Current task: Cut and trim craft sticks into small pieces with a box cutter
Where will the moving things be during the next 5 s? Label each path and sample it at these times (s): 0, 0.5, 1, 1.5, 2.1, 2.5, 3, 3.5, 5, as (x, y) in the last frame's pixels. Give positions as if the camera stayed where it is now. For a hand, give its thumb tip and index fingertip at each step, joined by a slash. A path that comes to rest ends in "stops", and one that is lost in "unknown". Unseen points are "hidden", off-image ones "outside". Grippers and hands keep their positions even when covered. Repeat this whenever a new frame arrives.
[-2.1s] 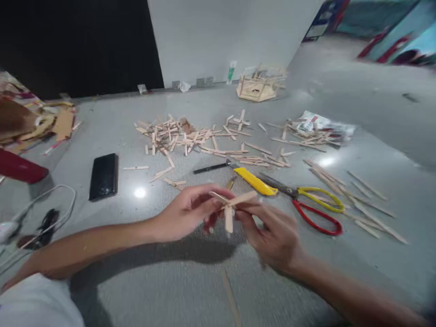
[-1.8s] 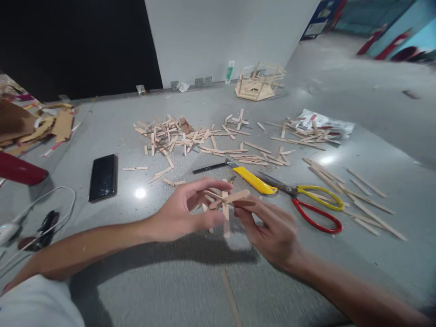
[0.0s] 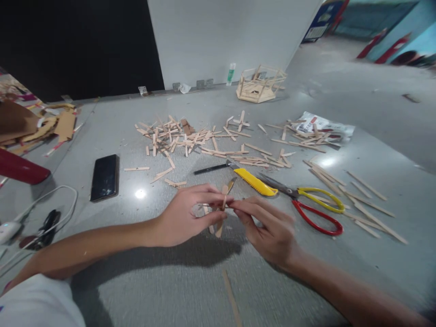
interlocked craft stick assembly: (223, 206) (225, 207) (226, 207) (225, 207) (220, 198) (222, 202) (222, 204) (222, 204) (223, 195)
left hand: (231, 213)/(236, 206) (238, 256)/(240, 198) (237, 252)/(240, 197) (236, 252)/(239, 197) (230, 233)/(224, 175) (227, 232)/(229, 172) (233, 241)/(228, 182) (232, 241)/(226, 182) (223, 196)/(218, 189)
right hand: (239, 208)/(228, 210) (241, 205)/(230, 208) (241, 208)/(229, 208) (241, 209)/(231, 210) (240, 199)/(233, 185) (239, 199)/(241, 202) (237, 197)/(239, 203) (236, 201)/(236, 206) (236, 203)/(230, 204)

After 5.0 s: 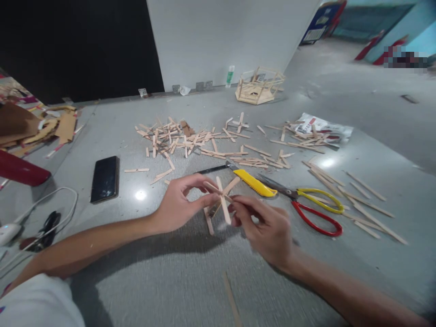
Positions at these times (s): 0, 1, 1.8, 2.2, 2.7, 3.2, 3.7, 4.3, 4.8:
interlocked craft stick assembly: (222, 196) (222, 199) (222, 194) (225, 187) (222, 194) stops
left hand: (222, 197)/(217, 190) (232, 239)/(232, 196) (228, 233)/(224, 193) (225, 219)/(223, 181) (224, 199)/(218, 196) (223, 199)/(217, 198) (221, 192)/(219, 192) (221, 193)/(218, 193) (225, 202)/(223, 198)
right hand: (235, 204)/(229, 205) (244, 203)/(231, 202) (236, 199)/(236, 185) (240, 190)/(241, 200) (235, 193)/(240, 205) (234, 199)/(237, 208) (237, 196)/(239, 205) (236, 195)/(239, 205) (235, 193)/(238, 203)

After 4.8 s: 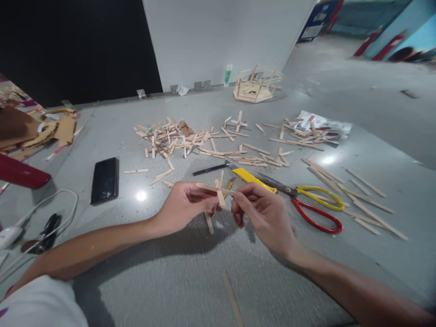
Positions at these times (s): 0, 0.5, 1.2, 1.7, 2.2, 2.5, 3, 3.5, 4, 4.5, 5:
interlocked craft stick assembly: (219, 192) (217, 190) (225, 198) (224, 196) (224, 203) (220, 202) (223, 199) (221, 200) (222, 205) stops
left hand: (224, 202)/(223, 198) (221, 198)/(223, 201) (222, 200)/(221, 202) (222, 205)/(213, 176) (223, 202)/(225, 204) (218, 196)/(220, 201) (218, 213)/(229, 184) (220, 203)/(225, 199) (221, 211)/(230, 201) (219, 209)/(223, 209) (223, 210)/(224, 209)
right hand: (234, 192)/(238, 202) (232, 197)/(235, 206) (240, 194)/(236, 192) (239, 194)/(239, 197) (228, 204)/(232, 199) (241, 192)/(229, 192) (235, 194)/(233, 199) (234, 198)/(230, 203) (234, 197)/(231, 202) (232, 199)/(229, 205) (229, 199)/(228, 205)

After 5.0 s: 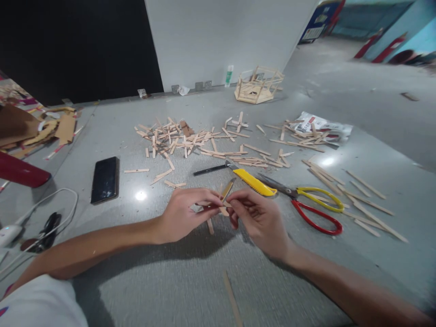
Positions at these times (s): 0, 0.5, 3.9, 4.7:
interlocked craft stick assembly: (220, 208) (208, 184) hidden hidden
left hand: (223, 210)/(224, 209) (209, 188)/(209, 187) (164, 164)/(173, 162) (203, 180)/(208, 173)
right hand: (230, 199)/(229, 205) (287, 175)/(244, 163) (270, 137)/(274, 129) (221, 192)/(219, 195)

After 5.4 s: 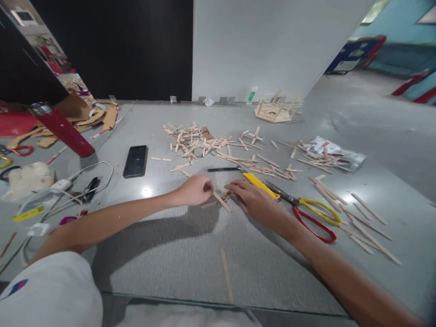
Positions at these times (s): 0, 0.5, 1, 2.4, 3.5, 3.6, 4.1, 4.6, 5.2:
black pencil: (223, 170) (223, 170) (224, 171) (247, 189) stops
yellow box cutter: (259, 185) (262, 176) (265, 169) (258, 177) stops
loose rusty cutter blade: (228, 194) (238, 176) (253, 152) stops
craft stick with crosspiece: (221, 200) (225, 200) (213, 196) stops
single wooden craft stick: (234, 203) (234, 207) (237, 214) (221, 200) stops
left hand: (212, 193)/(212, 197) (216, 203)/(212, 214) (220, 226)/(225, 224) (221, 222)/(224, 208) stops
right hand: (236, 195)/(223, 191) (253, 175)/(247, 177) (239, 171)/(234, 174) (222, 192)/(234, 205) stops

